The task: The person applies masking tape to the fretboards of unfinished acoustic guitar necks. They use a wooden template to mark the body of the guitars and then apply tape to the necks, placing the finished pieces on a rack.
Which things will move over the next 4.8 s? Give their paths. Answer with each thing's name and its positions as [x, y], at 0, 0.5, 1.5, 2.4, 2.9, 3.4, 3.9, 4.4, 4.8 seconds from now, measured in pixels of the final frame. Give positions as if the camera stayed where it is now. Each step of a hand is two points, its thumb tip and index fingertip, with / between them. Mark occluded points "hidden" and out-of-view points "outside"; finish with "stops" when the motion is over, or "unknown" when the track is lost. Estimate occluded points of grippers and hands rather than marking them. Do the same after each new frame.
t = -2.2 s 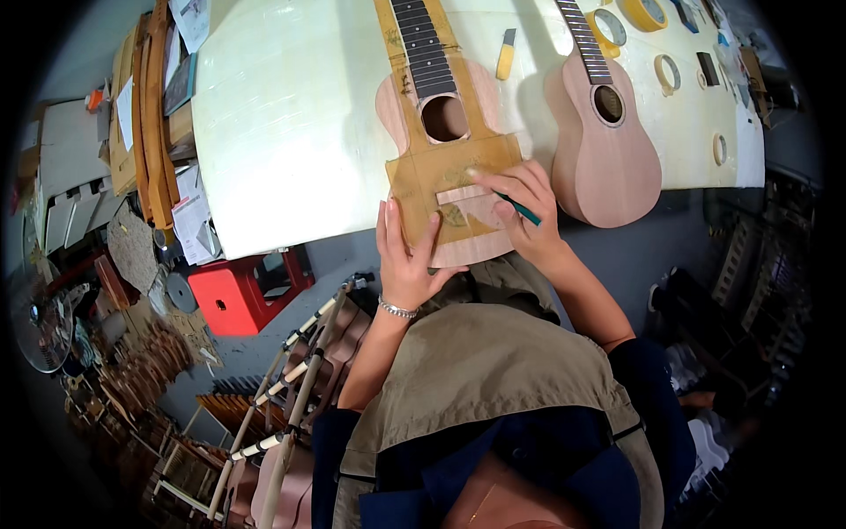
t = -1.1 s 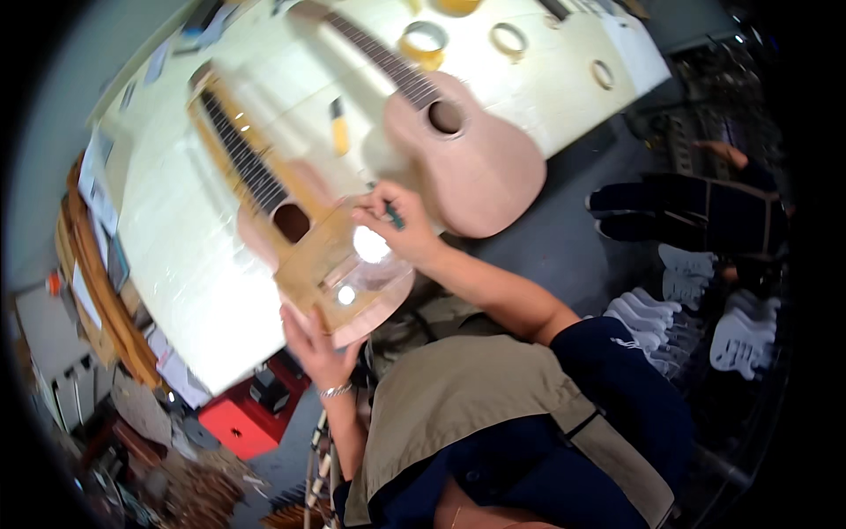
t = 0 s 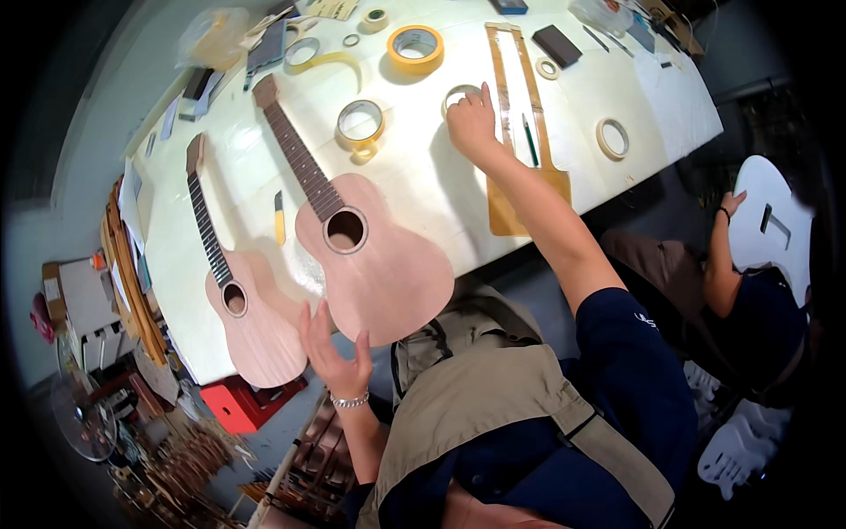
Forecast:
yellow-handled blade: [279, 218] [279, 218] [279, 218] [276, 218] [381, 293] [400, 286] [219, 352] [217, 356] [215, 360]
cream masking tape roll: [463, 103] [413, 214] [427, 251] [437, 243] [442, 240] [443, 321] [274, 328] [227, 369] [276, 332]
left hand: [359, 330]/[318, 310] [386, 285]/[380, 274] [373, 294]/[364, 301] [293, 237]/[283, 233] [363, 278]/[359, 276] [395, 279]/[390, 283] [210, 339]/[207, 338] [264, 365]/[261, 365] [266, 349]/[260, 353]
right hand: [449, 114]/[457, 111] [427, 230]/[432, 174] [429, 246]/[405, 228] [430, 247]/[407, 235] [426, 252]/[407, 240] [405, 331]/[389, 330] [298, 325]/[298, 293] [264, 376]/[254, 356] [300, 321]/[275, 307]

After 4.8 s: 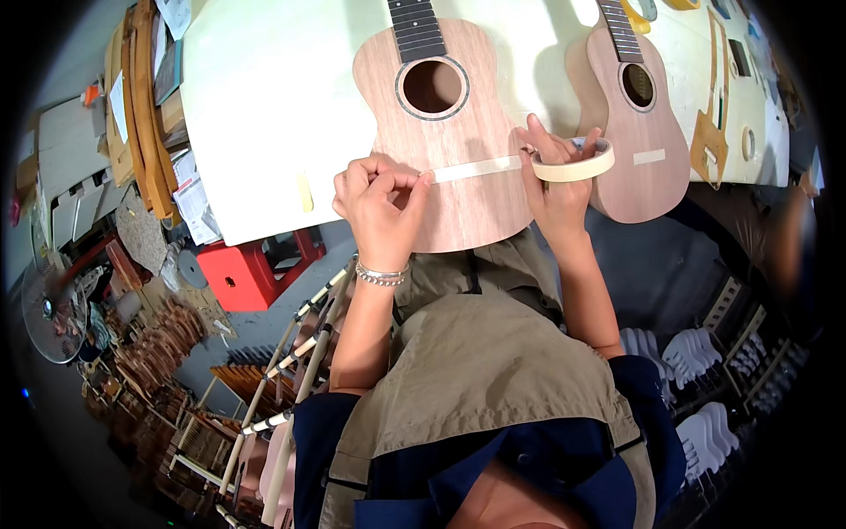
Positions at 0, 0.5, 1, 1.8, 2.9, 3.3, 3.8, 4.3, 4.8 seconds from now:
yellow-handled blade: [304, 189] [304, 189] [309, 167] [465, 201] [302, 75] stops
cream masking tape roll: [572, 159] [570, 158] [567, 157] [599, 260] [692, 101] [700, 78] stops
thin yellow masking tape roll: [641, 11] [641, 11] [641, 11] [641, 11] [641, 11] [634, 2] [657, 63] [645, 130] [624, 129]
unfinished small guitar: [432, 87] [432, 87] [432, 87] [432, 87] [268, 167] [310, 160] [301, 164] stops
unfinished small guitar: [637, 86] [637, 86] [637, 86] [637, 86] outside outside stops
left hand: [427, 183]/[414, 188] [436, 204]/[437, 171] [314, 161]/[298, 152] [439, 171]/[433, 169] [291, 187]/[302, 120] [424, 163]/[458, 127] [579, 114]/[568, 94] [343, 164]/[339, 163] [323, 155]/[273, 145]
right hand: [529, 155]/[528, 120] [526, 154]/[520, 121] [525, 156]/[519, 122] [555, 222]/[573, 196] outside [611, 10]/[623, 9] [630, 79]/[638, 42] [665, 125]/[656, 96] [589, 120]/[636, 90]

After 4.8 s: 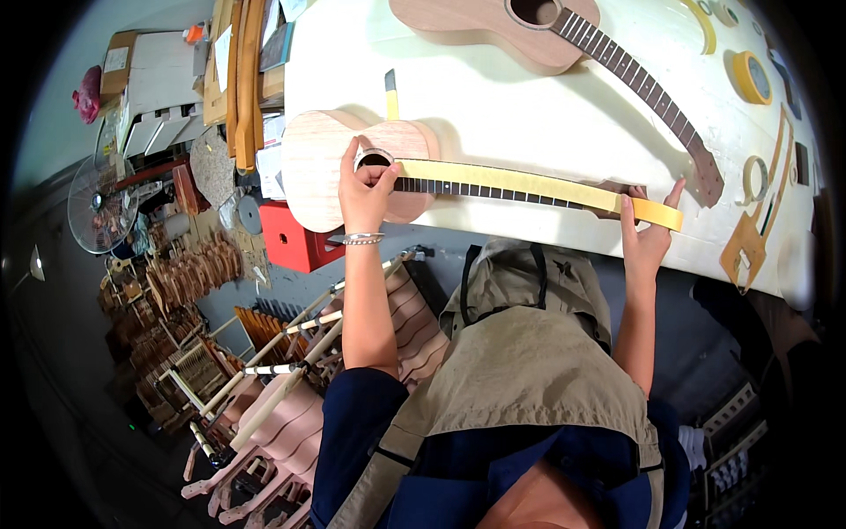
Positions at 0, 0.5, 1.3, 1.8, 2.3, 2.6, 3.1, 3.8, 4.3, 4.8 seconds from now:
yellow-handled blade: [391, 95] [391, 95] [389, 96] [568, 211] [567, 195] [558, 200] [543, 209] [543, 209] [543, 209] [545, 216]
thin yellow masking tape roll: [656, 214] [649, 214] [637, 223] [640, 220] [624, 271] [633, 231] [666, 230] [658, 211] [649, 211] [646, 213]
left hand: [396, 166]/[357, 144] [426, 190]/[397, 153] [391, 86]/[374, 87] [565, 214]/[557, 177] [563, 211]/[564, 184] [568, 232]/[559, 215] [393, 173]/[388, 171] [408, 193]/[384, 166] [536, 228]/[515, 170] [548, 221]/[542, 213]
right hand: [628, 198]/[680, 180] [618, 197]/[674, 179] [598, 203]/[628, 177] [603, 200]/[621, 173] [578, 247]/[577, 248] [598, 227]/[617, 212] [637, 209]/[659, 183] [626, 192]/[683, 179] [614, 187]/[666, 173] [610, 190]/[653, 171]

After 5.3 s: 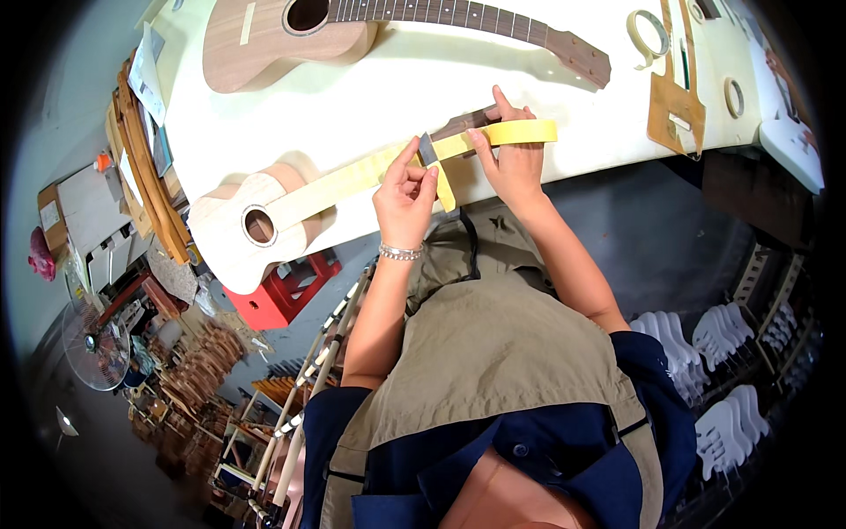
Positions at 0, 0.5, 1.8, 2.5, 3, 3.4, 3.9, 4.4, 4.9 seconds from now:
yellow-handled blade: [436, 172] [416, 94] [420, 94] [420, 94] [500, 64] [523, 64] [485, 82] [478, 83] [478, 83]
thin yellow masking tape roll: [524, 132] [607, 98] [639, 68] [628, 67] [632, 71] [637, 70] [639, 47] [654, 79] [630, 68]
left hand: [434, 172]/[414, 142] [422, 107]/[414, 88] [332, 17]/[299, 9] [544, 114]/[552, 60] [501, 73]/[491, 48] [532, 65]/[520, 28] [496, 87]/[498, 40] [336, 31]/[328, 32] [337, 29]/[330, 23]
right hand: [472, 131]/[494, 92] [554, 106]/[573, 68] [608, 67]/[654, 64] [588, 62]/[638, 57] [589, 62]/[611, 50] [585, 63]/[601, 47] [582, 68]/[624, 47] [676, 89]/[663, 61] [598, 61]/[648, 53]

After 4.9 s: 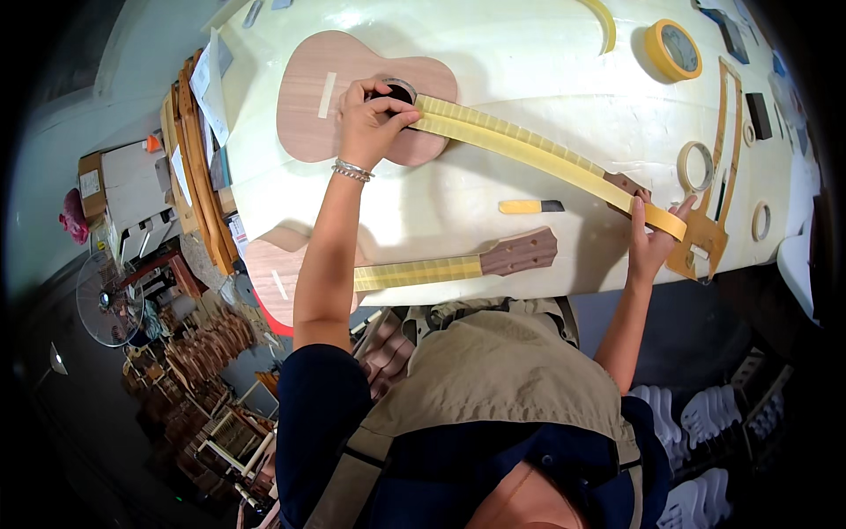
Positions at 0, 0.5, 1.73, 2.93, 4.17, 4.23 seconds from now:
yellow-handled blade: [530, 206] [530, 206] [576, 188] hidden hidden hidden
thin yellow masking tape roll: [664, 221] [661, 218] [660, 224] [635, 187] hidden hidden
unfinished small guitar: [315, 282] [315, 282] [315, 282] [312, 295] [331, 256] [329, 288]
unfinished small guitar: [394, 99] [394, 99] [394, 99] [297, 107] [299, 274] [298, 329]
left hand: [413, 117]/[407, 108] [441, 162]/[413, 105] [581, 194]/[581, 153] [401, 115]/[396, 70] [270, 407]/[241, 354] [304, 417]/[280, 382]
right hand: [640, 200]/[688, 194] [635, 193]/[686, 197] [619, 194]/[651, 180] [449, 248]/[439, 238] [218, 304]/[213, 289] [230, 351]/[223, 339]

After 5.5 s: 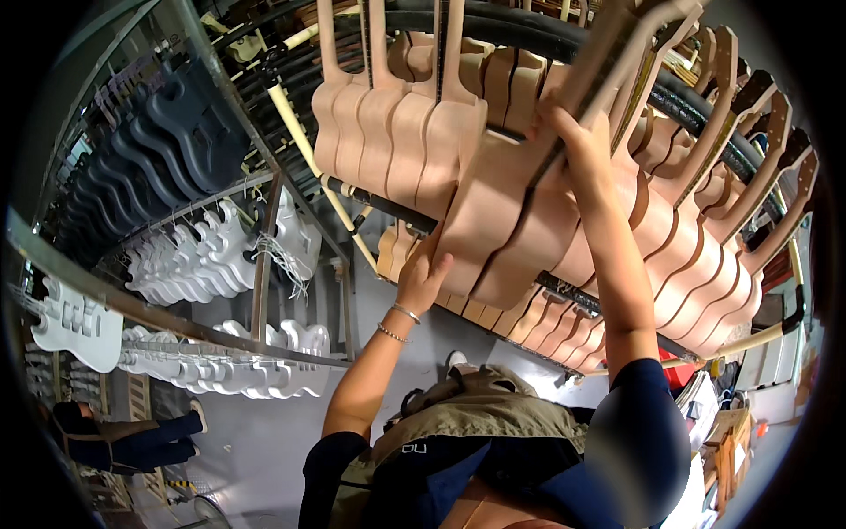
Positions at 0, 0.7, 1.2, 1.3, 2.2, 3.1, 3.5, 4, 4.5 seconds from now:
unfinished small guitar: [542, 218] [537, 171] [535, 171] [535, 171] hidden hidden hidden hidden hidden
unfinished small guitar: [492, 205] [504, 157] [494, 156] [494, 156] hidden hidden hidden hidden hidden
unfinished small guitar: [412, 139] [412, 139] [418, 125] [401, 137] outside outside stops
unfinished small guitar: [452, 143] [452, 143] [456, 142] [450, 150] outside outside outside outside outside
left hand: [452, 253]/[442, 223] [500, 226]/[494, 183] [458, 61]/[466, 65] [437, 75]/[447, 72] outside outside outside outside outside
right hand: [544, 106]/[541, 99] [528, 78]/[548, 84] [499, 277]/[523, 265] [502, 303]/[522, 293] outside outside outside outside outside

